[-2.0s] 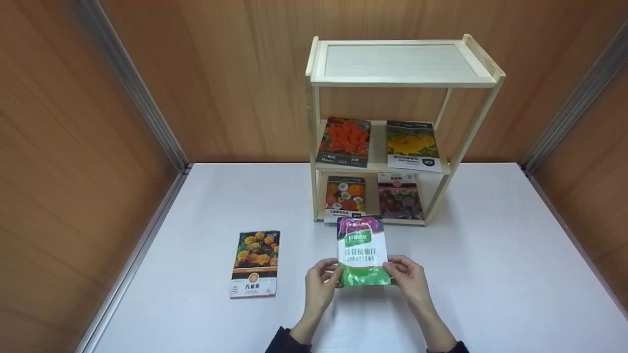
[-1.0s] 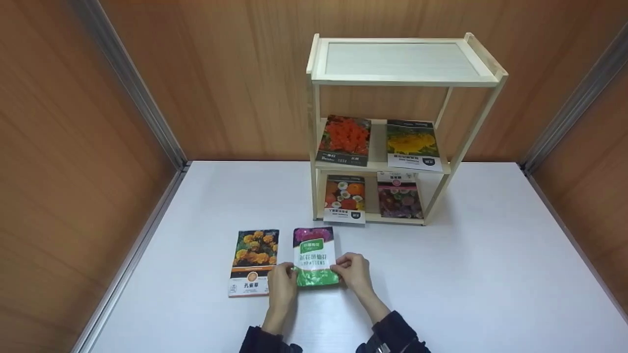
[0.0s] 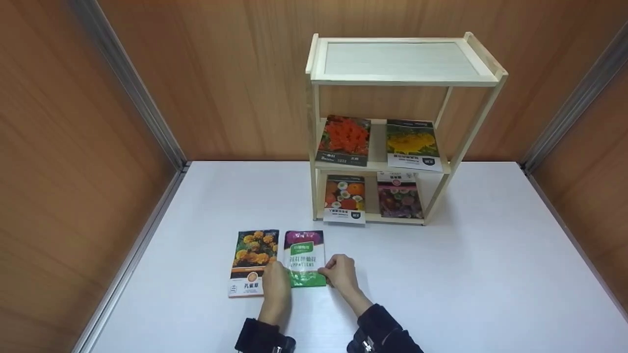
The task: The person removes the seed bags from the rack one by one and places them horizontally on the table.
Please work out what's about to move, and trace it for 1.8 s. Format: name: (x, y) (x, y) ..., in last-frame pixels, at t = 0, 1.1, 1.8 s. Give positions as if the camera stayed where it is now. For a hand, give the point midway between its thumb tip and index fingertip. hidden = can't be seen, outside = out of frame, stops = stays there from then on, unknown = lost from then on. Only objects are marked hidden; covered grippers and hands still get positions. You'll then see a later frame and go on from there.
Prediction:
left hand: (277, 272) (324, 219) (343, 152)
right hand: (318, 271) (352, 224) (364, 148)

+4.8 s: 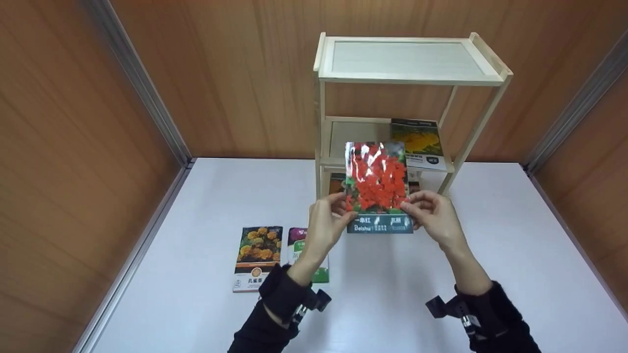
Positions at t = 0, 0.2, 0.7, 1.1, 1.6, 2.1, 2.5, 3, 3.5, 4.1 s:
red flower seed bag: (378, 187) (376, 205) (366, 235) (362, 249) (359, 255) stops
left hand: (347, 205) (346, 222) (340, 254) (338, 267) (334, 272) (335, 268) (334, 267) (336, 270) (345, 258) (364, 199)
right hand: (400, 205) (398, 222) (386, 252) (380, 264) (376, 269) (375, 268) (374, 269) (376, 269) (383, 260) (409, 213)

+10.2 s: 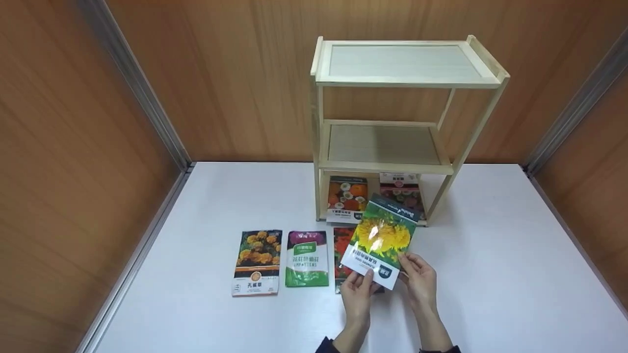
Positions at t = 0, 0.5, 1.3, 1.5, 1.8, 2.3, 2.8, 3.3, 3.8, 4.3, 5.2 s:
yellow sunflower seed bag: (380, 242) (386, 249) (385, 268) (384, 258) (378, 247) (368, 252) (377, 262) (386, 273) (390, 256) (398, 260) (412, 264)
left hand: (365, 266) (361, 267) (348, 271) (342, 257) (360, 260) (366, 267) (364, 273) (366, 281) (365, 273) (371, 276) (388, 277)
right hand: (396, 254) (408, 249) (418, 266) (417, 262) (409, 260) (397, 267) (406, 272) (410, 277) (411, 271) (417, 278) (434, 283)

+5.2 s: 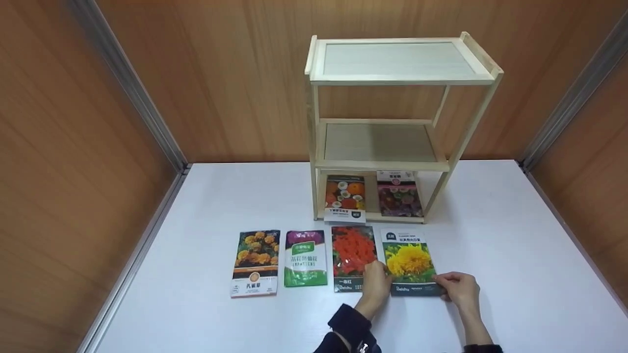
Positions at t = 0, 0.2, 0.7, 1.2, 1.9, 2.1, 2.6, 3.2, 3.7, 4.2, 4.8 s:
orange and white flower seed bag: (344, 198) (344, 198) (344, 198) (344, 198) (344, 198) (344, 198) (346, 198) (347, 207) (352, 212) (367, 221) (376, 244)
left hand: (387, 274) (384, 273) (386, 274) (359, 254) (331, 214) (330, 214) (335, 216) (331, 220) (331, 225) (341, 236) (349, 262)
right hand: (432, 279) (432, 281) (436, 282) (413, 258) (368, 213) (365, 212) (359, 212) (361, 222) (370, 220) (384, 232) (397, 261)

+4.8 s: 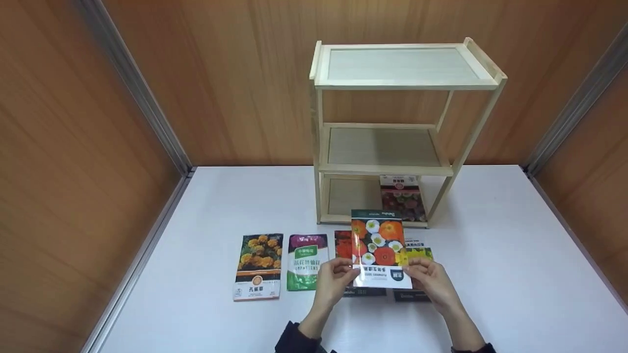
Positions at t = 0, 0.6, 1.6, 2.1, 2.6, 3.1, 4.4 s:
orange and white flower seed bag: (380, 248) (381, 243) (386, 274) (380, 259) (371, 246) (372, 252) (379, 255)
left hand: (353, 266) (369, 262) (356, 280) (350, 262) (358, 259) (357, 263) (360, 271)
right hand: (400, 265) (399, 264) (417, 266) (412, 263) (399, 261) (399, 266) (402, 273)

